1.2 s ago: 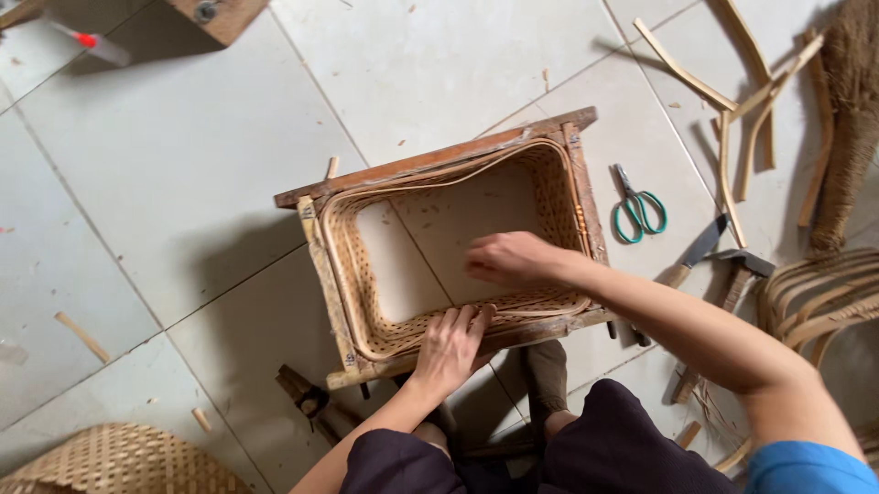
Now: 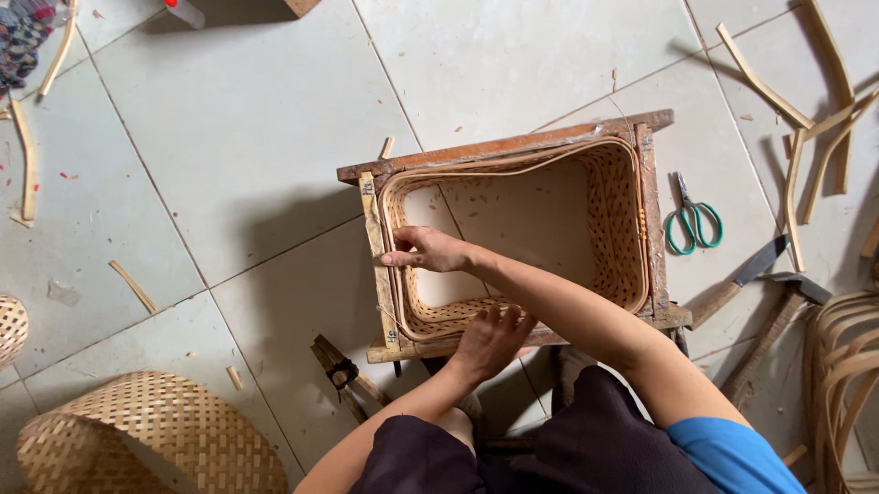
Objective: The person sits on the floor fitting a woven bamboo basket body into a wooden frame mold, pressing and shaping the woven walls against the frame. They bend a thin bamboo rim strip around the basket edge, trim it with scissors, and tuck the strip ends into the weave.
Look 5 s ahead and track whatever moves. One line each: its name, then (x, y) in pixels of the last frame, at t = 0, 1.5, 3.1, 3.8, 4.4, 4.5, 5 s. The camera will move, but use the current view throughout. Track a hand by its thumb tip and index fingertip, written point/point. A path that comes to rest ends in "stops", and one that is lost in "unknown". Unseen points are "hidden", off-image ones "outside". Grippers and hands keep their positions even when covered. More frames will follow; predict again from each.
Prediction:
wooden frame mold with woven basket: (511, 240) (375, 240) (469, 235) (471, 237) (448, 268) stops
long bamboo strip: hidden (740, 108) outside (707, 268) (519, 231) (514, 240) (513, 223)
bent wide bamboo strip: (835, 75) (840, 107) (751, 30) stops
thin pale bamboo strip: (758, 82) (778, 82) hidden (755, 203) stops
left hand: (514, 327)/(533, 304) (363, 334)/(371, 299) (577, 306)/(571, 286) (588, 309)/(581, 296) (604, 288)/(593, 258) (598, 284)/(594, 266) (601, 282)/(596, 276)
right hand: (386, 263)/(400, 261) (738, 146)/(775, 144) (714, 238)/(704, 216) (598, 294)/(596, 278) (444, 152)/(473, 156) (437, 159)/(468, 163) (459, 158)/(479, 154)

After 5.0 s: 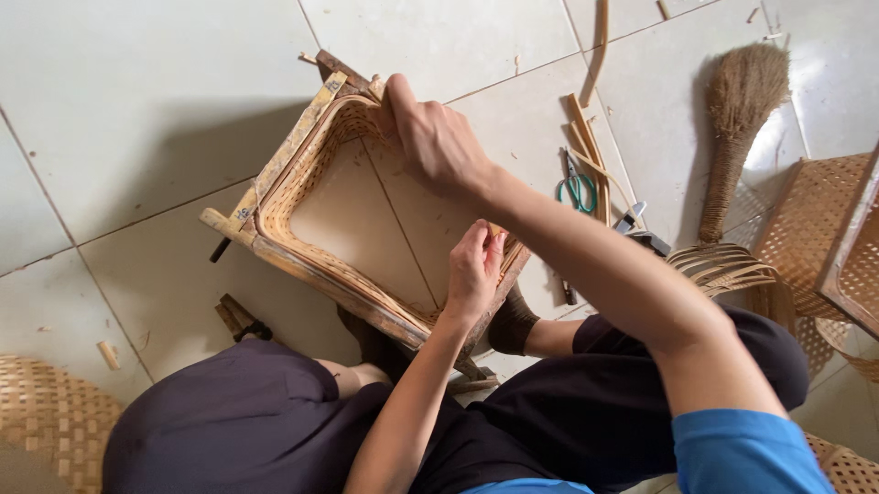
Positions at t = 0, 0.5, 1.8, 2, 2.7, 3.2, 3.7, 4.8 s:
wooden frame mold with woven basket: (368, 213) (368, 213) (385, 226) (383, 225) (367, 252) (377, 243) (388, 216) (388, 216)
long bamboo strip: (434, 154) (436, 196) (432, 168) (435, 178) (417, 187) stops
flat bamboo strip: (591, 148) (591, 148) (591, 148) (591, 148) (577, 141) (563, 73) (405, 191) (380, 221)
left hand: (501, 231)/(497, 227) (476, 218)/(473, 217) (467, 209)/(459, 205) (459, 212)/(454, 213) (453, 332)/(445, 317) (464, 321)/(453, 307) (479, 270)/(476, 257) (452, 259)/(446, 237)
right hand: (386, 108)/(403, 107) (379, 153)/(369, 126) (457, 193)/(452, 133) (451, 194)/(445, 138) (559, 137)/(563, 119) (543, 83)/(542, 69) (349, 140)/(364, 140) (341, 185)/(331, 165)

